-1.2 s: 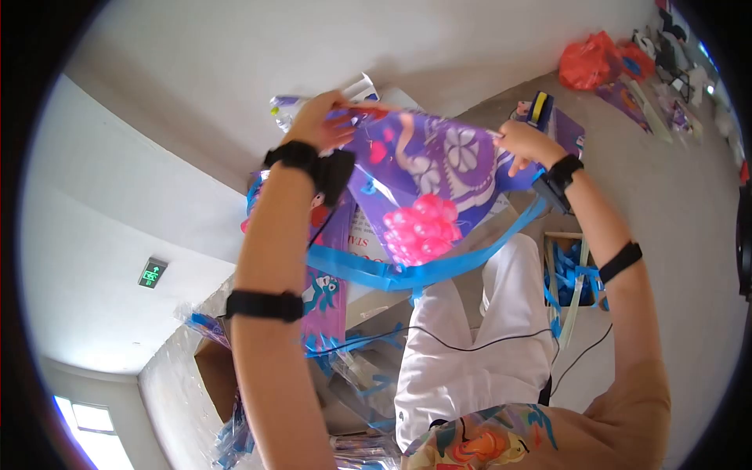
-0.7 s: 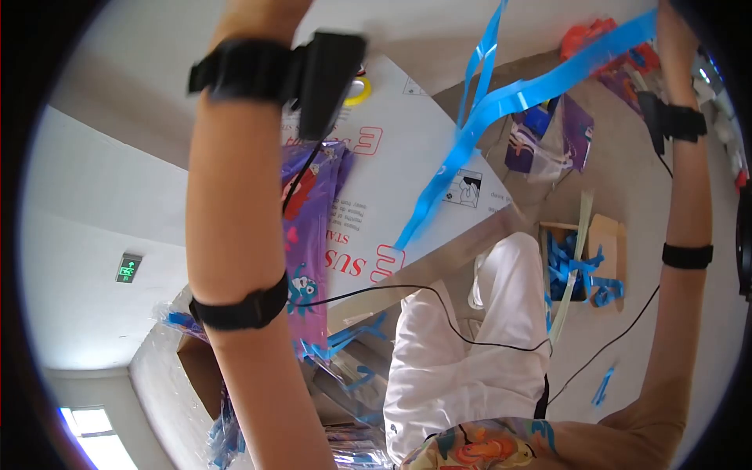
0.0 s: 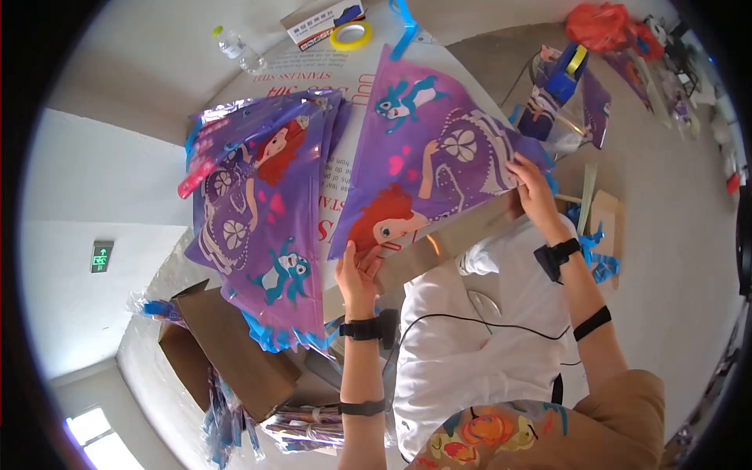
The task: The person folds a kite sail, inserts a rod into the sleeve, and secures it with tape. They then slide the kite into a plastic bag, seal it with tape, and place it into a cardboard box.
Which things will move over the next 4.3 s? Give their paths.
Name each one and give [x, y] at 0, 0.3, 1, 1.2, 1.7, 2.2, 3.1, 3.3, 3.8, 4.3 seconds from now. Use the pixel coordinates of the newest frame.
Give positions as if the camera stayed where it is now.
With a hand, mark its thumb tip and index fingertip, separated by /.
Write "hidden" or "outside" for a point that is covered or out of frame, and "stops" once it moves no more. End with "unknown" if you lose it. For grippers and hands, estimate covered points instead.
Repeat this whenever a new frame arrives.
purple princess kite sail with blue tails: [432, 159] [441, 171] [441, 168] [443, 165] [443, 162] [461, 159] [466, 153] [472, 153] [481, 158] [470, 159]
left hand: [350, 242]/[359, 242] [354, 248]/[361, 246] [355, 260]/[354, 256] [358, 264]/[355, 255] [360, 260]/[352, 259] [412, 280]/[405, 248] [408, 283]/[398, 247] [421, 276]/[397, 242] [487, 213]/[481, 186] [489, 213]/[483, 185]
right hand: [522, 183]/[511, 160] [535, 208]/[538, 172] [429, 252]/[413, 238] [428, 248]/[420, 240] [428, 257]/[419, 244] [421, 270]/[415, 244] [456, 256]/[457, 227] [460, 254]/[462, 223] [551, 197]/[556, 182] [545, 213]/[534, 199]

